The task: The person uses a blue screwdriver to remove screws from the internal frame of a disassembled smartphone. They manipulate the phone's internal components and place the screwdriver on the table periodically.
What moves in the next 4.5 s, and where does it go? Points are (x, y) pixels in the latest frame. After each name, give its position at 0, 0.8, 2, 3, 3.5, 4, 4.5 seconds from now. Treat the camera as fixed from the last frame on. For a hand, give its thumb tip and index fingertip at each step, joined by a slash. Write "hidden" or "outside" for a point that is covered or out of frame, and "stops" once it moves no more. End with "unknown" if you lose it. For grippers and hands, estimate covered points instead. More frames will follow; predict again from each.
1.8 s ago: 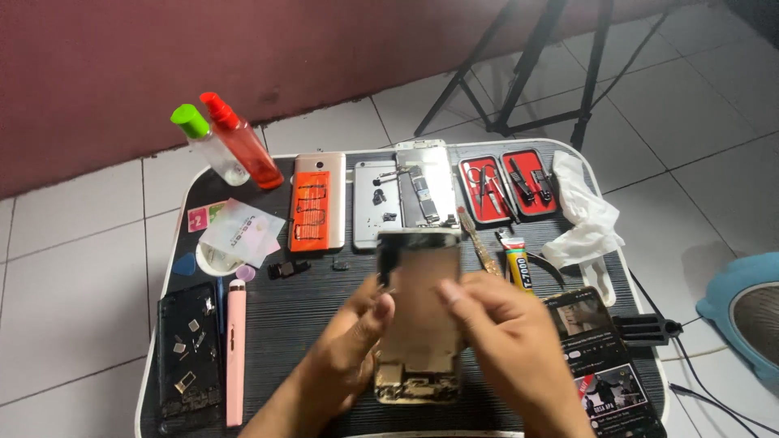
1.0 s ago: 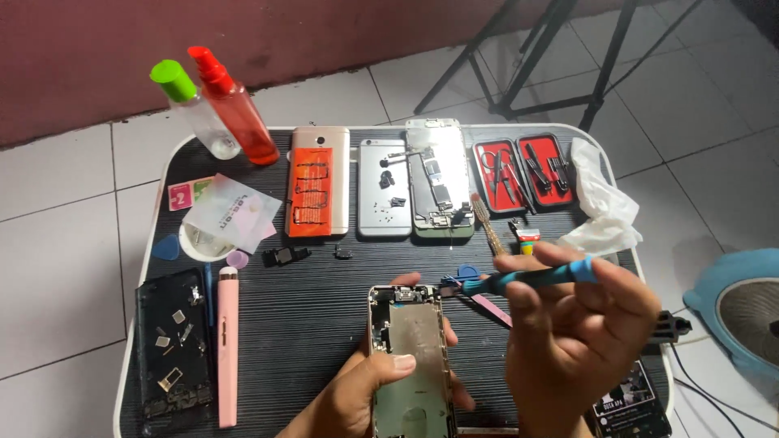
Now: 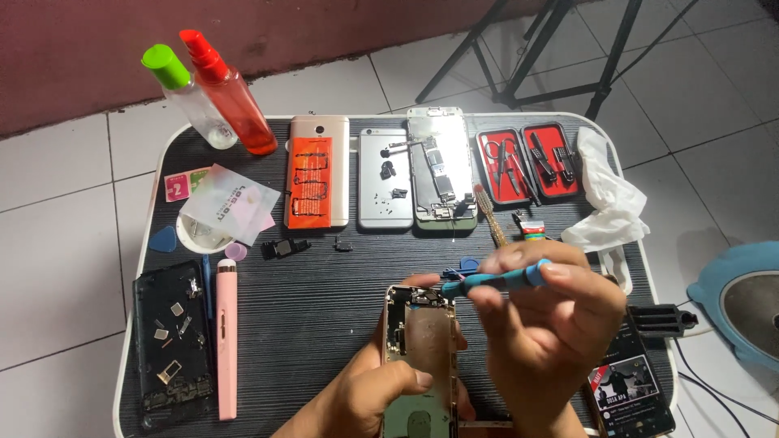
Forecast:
blue screwdriver: (497, 281) (500, 270) (500, 267) (497, 271) (481, 274) (485, 268) (494, 266)
left hand: (422, 380)/(432, 275) (424, 372)/(433, 270) (416, 371)/(431, 269) (415, 369)/(427, 264) (442, 340)/(429, 266) (422, 365)/(425, 264) (427, 366)/(432, 271)
right hand: (484, 297)/(555, 283) (540, 281)/(560, 252) (500, 275)/(561, 258) (493, 279)/(561, 271) (478, 287)/(525, 272) (487, 278)/(538, 263) (503, 275)/(544, 252)

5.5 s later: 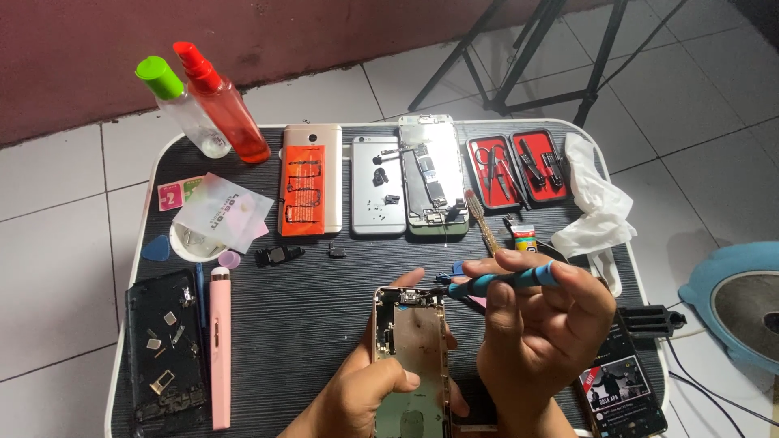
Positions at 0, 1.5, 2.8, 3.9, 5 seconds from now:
open gold smartphone frame: (410, 372) (409, 370) (409, 368) (380, 338) (389, 353)
blue screwdriver: (502, 282) (484, 280) (495, 275) (514, 260) (487, 322)
left hand: (409, 378)/(420, 275) (411, 371)/(414, 273) (411, 370)/(412, 270) (404, 343)/(370, 279) (379, 203)/(377, 198)
right hand: (502, 288)/(554, 276) (484, 288)/(535, 272) (499, 282)/(550, 263) (534, 255)/(592, 240) (467, 337)/(468, 289)

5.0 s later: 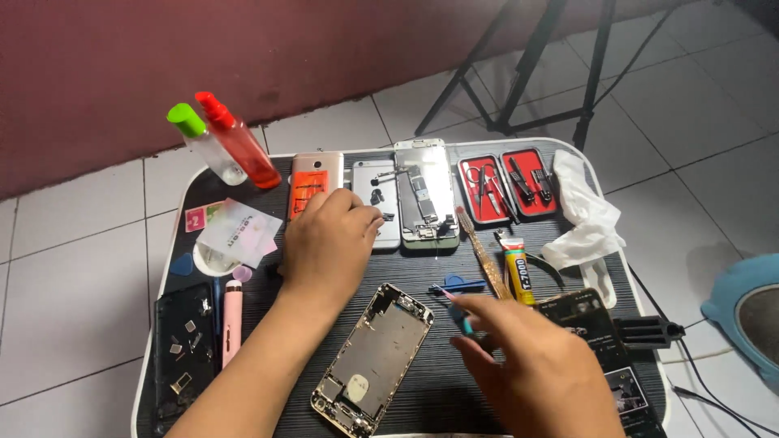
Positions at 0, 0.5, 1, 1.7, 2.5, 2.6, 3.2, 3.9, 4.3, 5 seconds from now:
blue screwdriver: (472, 331) (449, 338) (449, 338) (449, 338) (449, 338) (449, 338) (449, 338) (449, 338) (460, 346) (416, 262)
pink tweezers: (455, 299) (471, 307) (430, 297) (417, 311) (415, 310) (416, 306) (431, 293) (432, 298) (419, 303) (419, 303)
left hand: (377, 223)/(375, 218) (393, 308)/(384, 282) (409, 366)/(396, 314) (408, 364)/(396, 312) (408, 364)/(395, 311) (408, 363)/(395, 315) (407, 360)/(401, 314) (399, 311)/(387, 302) (394, 307)/(382, 304) (393, 308)/(378, 313)
right hand: (455, 346)/(453, 300) (461, 318)/(469, 302) (446, 307)/(457, 316) (435, 311)/(438, 309) (437, 313)/(437, 305) (440, 311)/(439, 308) (455, 299)/(458, 294) (447, 306)/(449, 302) (445, 361)/(467, 350) (421, 272)/(447, 238)

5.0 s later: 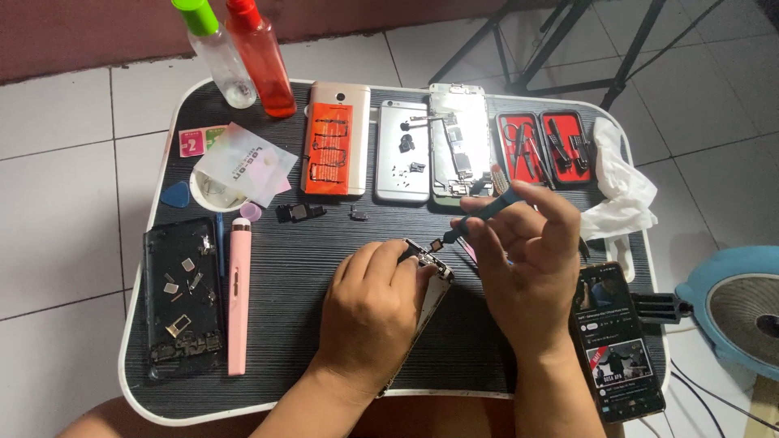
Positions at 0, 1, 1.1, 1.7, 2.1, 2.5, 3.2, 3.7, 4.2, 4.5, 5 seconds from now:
blue screwdriver: (478, 217) (455, 225) (450, 231) (446, 237) (445, 234) (444, 233) (469, 225) (513, 211) (477, 265) (481, 273) (459, 259)
left hand: (435, 264)/(412, 268) (437, 268)/(413, 269) (432, 265)/(412, 270) (431, 266)/(412, 269) (429, 265)/(412, 270) (430, 265)/(412, 271) (429, 269)/(414, 267) (411, 261)/(414, 270) (417, 259)/(415, 263) (427, 264)/(423, 261) (435, 280)/(439, 272)
right hand: (475, 229)/(516, 193) (454, 242)/(476, 212) (446, 245)/(464, 222) (450, 238)/(463, 221) (447, 239)/(466, 221) (445, 239)/(467, 218) (465, 235)/(502, 207) (493, 222)/(538, 185) (463, 269)/(462, 241) (458, 269)/(451, 249) (453, 275)/(445, 269)

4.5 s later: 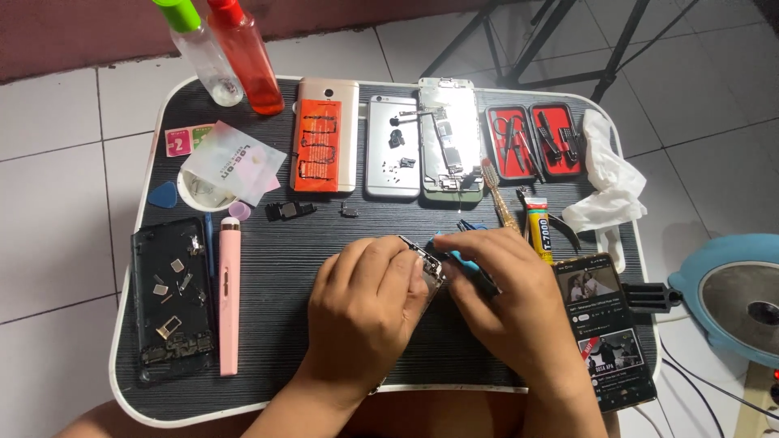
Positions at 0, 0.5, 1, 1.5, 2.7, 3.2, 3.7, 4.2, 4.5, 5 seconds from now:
blue screwdriver: (470, 268) (466, 252) stops
pink tweezers: (466, 257) (466, 257) (466, 257) (466, 257) (466, 257) (466, 257) (469, 253) (442, 262) (483, 269) (499, 265)
tiny black phone component: hidden hidden hidden hidden (285, 235) (291, 248) (287, 247) (298, 248) (306, 248) (383, 253)
left hand: (415, 260)/(411, 257) (422, 276)/(427, 268) (417, 292)/(433, 296) (370, 286)/(377, 285) (261, 240)/(262, 237) (268, 253)/(268, 250) (267, 250)/(263, 252) (275, 251)/(276, 256) (284, 254)/(286, 253) (378, 320)/(372, 314)
right hand: (447, 265)/(439, 245) (442, 271)/(434, 265) (458, 309)/(454, 306) (408, 297)/(409, 295) (379, 282)/(372, 264) (498, 262)/(496, 248) (483, 261)/(491, 261) (470, 268)/(463, 266) (485, 278)/(502, 235) (497, 285)/(504, 285)

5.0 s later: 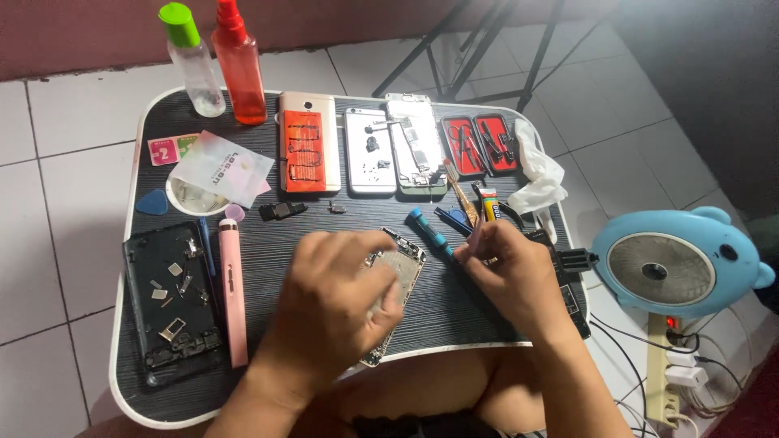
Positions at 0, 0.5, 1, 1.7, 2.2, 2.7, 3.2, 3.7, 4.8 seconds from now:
pink tweezers: (476, 237) (488, 241) (487, 242) (492, 242) (561, 233) (548, 246) (420, 251) (405, 251) (404, 250)
left hand: (391, 287)/(385, 284) (432, 276)/(425, 273) (350, 150)/(346, 148) (472, 265)/(479, 253) (473, 252)/(487, 254) (453, 234)/(480, 216) (415, 323)/(372, 258) (411, 320)/(377, 265) (405, 316)/(378, 263)
right hand: (470, 260)/(476, 258) (478, 256)/(482, 250) (475, 268)/(478, 250) (482, 271)/(483, 247) (519, 253)/(529, 234) (529, 260)/(522, 229) (421, 262)/(416, 250) (403, 264)/(410, 253) (408, 255)/(412, 252)

